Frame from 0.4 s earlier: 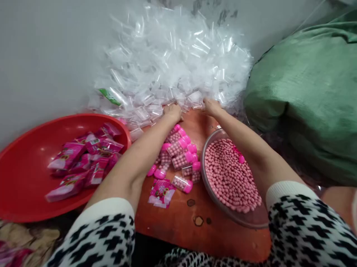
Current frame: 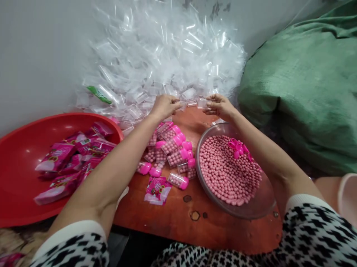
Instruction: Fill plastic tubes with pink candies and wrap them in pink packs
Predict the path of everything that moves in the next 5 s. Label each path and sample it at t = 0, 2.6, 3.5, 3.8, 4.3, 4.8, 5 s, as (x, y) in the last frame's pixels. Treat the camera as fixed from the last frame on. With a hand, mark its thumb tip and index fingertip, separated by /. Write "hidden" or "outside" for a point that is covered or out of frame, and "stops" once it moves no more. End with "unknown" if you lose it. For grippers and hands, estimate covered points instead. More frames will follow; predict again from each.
clear plastic candy tube: (180, 105) hidden (235, 163) (236, 162) (237, 166) (233, 169) (236, 171)
pink tube cap: hidden hidden (245, 155) (246, 152) (251, 170) (242, 170) (246, 172)
right hand: (203, 105)/(207, 100) (246, 155)/(244, 153) (244, 159)/(244, 153) (246, 156)/(244, 150) (251, 184)/(250, 166) (239, 179)/(251, 176) (242, 182)/(251, 177)

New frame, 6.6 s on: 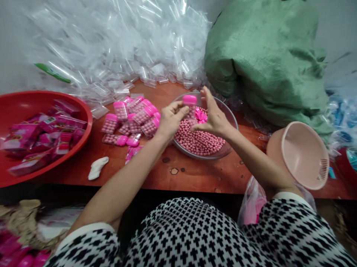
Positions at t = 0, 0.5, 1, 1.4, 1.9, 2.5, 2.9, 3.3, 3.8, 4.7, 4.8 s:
clear plastic candy tube: (190, 111) (132, 104) hidden hidden hidden hidden hidden hidden hidden hidden hidden
pink tube cap: (190, 99) (137, 99) hidden hidden hidden hidden hidden hidden hidden hidden hidden
clear plastic candy tube: hidden (194, 124) (200, 114) (206, 122) (203, 122) (196, 113) (199, 116) (198, 118) (200, 121) (201, 123) (201, 124)
pink tube cap: hidden hidden hidden hidden hidden (204, 116) (207, 116) (205, 120) (207, 117) (215, 121) (217, 123)
left hand: (191, 107)/(190, 105) (145, 99)/(140, 93) (201, 116)/(201, 116) (209, 127)/(205, 120) (206, 128)/(204, 123) (200, 114)/(196, 111) (204, 114)/(199, 114) (201, 117)/(201, 116) (204, 123)/(208, 119) (203, 118)/(204, 115) (205, 120)/(205, 116)
right hand: (191, 123)/(199, 90) (193, 128)/(194, 117) (202, 117)/(200, 113) (208, 134)/(208, 136) (212, 113)/(207, 106) (206, 121)/(205, 115) (209, 120)/(205, 114) (206, 120)/(206, 119) (209, 123)/(204, 114) (219, 127)/(213, 112) (223, 125)/(217, 117)

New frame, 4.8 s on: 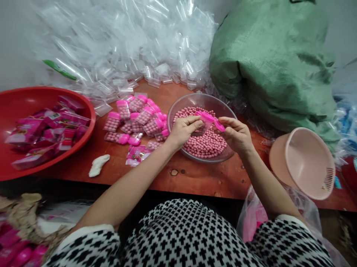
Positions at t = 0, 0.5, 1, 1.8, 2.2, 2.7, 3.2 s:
clear plastic candy tube: (204, 126) (205, 133) (203, 128) (146, 110) hidden hidden hidden
pink tube cap: (219, 126) (212, 126) (207, 118) (152, 105) hidden hidden hidden
left hand: (207, 122)/(207, 119) (205, 129)/(209, 125) (202, 123)/(206, 120) (155, 105)/(156, 100) (162, 87)/(165, 86) (170, 79)/(173, 77) (172, 81)/(173, 75)
right hand: (225, 128)/(220, 120) (216, 118)/(205, 128) (207, 106)/(196, 121) (214, 119)/(212, 115) (201, 85)/(201, 85) (191, 93)/(187, 86) (193, 93)/(190, 90)

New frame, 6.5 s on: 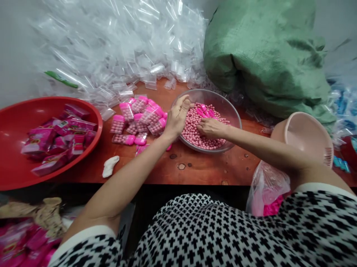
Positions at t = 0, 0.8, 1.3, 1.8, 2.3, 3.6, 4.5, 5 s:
clear plastic candy tube: hidden (198, 117) (202, 117) (197, 112) (199, 110) (198, 116) (201, 117) (201, 120)
pink tube cap: hidden hidden hidden hidden (211, 107) (204, 114) (208, 110) (203, 112)
left hand: (188, 98)/(189, 96) (199, 122)/(197, 122) (206, 119)/(205, 116) (203, 111)/(198, 110) (204, 111)/(200, 110) (202, 118)/(206, 118) (204, 115)/(207, 111) (201, 114)/(204, 113)
right hand: (203, 133)/(201, 133) (194, 126)/(195, 121) (207, 121)/(202, 118) (223, 115)/(221, 114) (211, 111)/(209, 109) (206, 118)/(201, 116) (212, 105)/(205, 109) (198, 103)/(196, 110)

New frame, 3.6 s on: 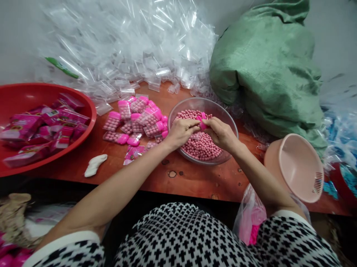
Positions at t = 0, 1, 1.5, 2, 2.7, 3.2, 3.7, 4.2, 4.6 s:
clear plastic candy tube: (197, 125) (200, 127) (199, 130) (149, 99) hidden hidden hidden hidden hidden
pink tube cap: (203, 124) (207, 121) (203, 123) (154, 93) hidden hidden hidden hidden hidden
clear plastic candy tube: (196, 135) (196, 135) (196, 134) (195, 132) (207, 126) (206, 129) (200, 116) (195, 114) (202, 119)
pink tube cap: hidden hidden hidden hidden hidden hidden hidden (201, 117) (208, 123)
left hand: (200, 128)/(204, 128) (203, 125)/(206, 122) (200, 124)/(203, 124) (153, 95)/(150, 91) (205, 129)/(206, 127) (207, 135)/(207, 131) (203, 120)/(200, 116) (198, 114)/(195, 112) (206, 118)/(200, 117)
right hand: (205, 129)/(200, 126) (212, 117)/(205, 120) (198, 113)/(196, 119) (197, 132)/(200, 126) (209, 132)/(209, 132) (213, 138)/(212, 138) (211, 114)/(208, 117) (199, 120)/(200, 118) (208, 119)/(207, 121)

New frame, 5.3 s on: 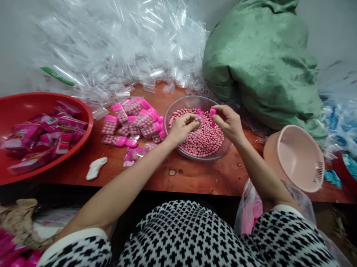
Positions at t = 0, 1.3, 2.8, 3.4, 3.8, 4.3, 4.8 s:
clear plastic candy tube: (197, 121) (199, 124) (197, 128) (137, 106) hidden hidden hidden
pink tube cap: (213, 113) (214, 121) (201, 122) (144, 103) hidden hidden hidden
clear plastic candy tube: (196, 136) hidden hidden (196, 132) (196, 126) (200, 120) (199, 121)
left hand: (204, 122)/(200, 119) (201, 124)/(202, 119) (196, 124)/(201, 121) (146, 96)/(142, 93) (192, 125)/(195, 119) (203, 128)/(200, 123) (202, 130)/(201, 125)
right hand: (211, 116)/(207, 111) (218, 122)/(211, 116) (200, 113)/(195, 118) (198, 132)/(201, 130) (197, 129)/(201, 127) (208, 140)/(206, 142) (206, 116)/(204, 115)

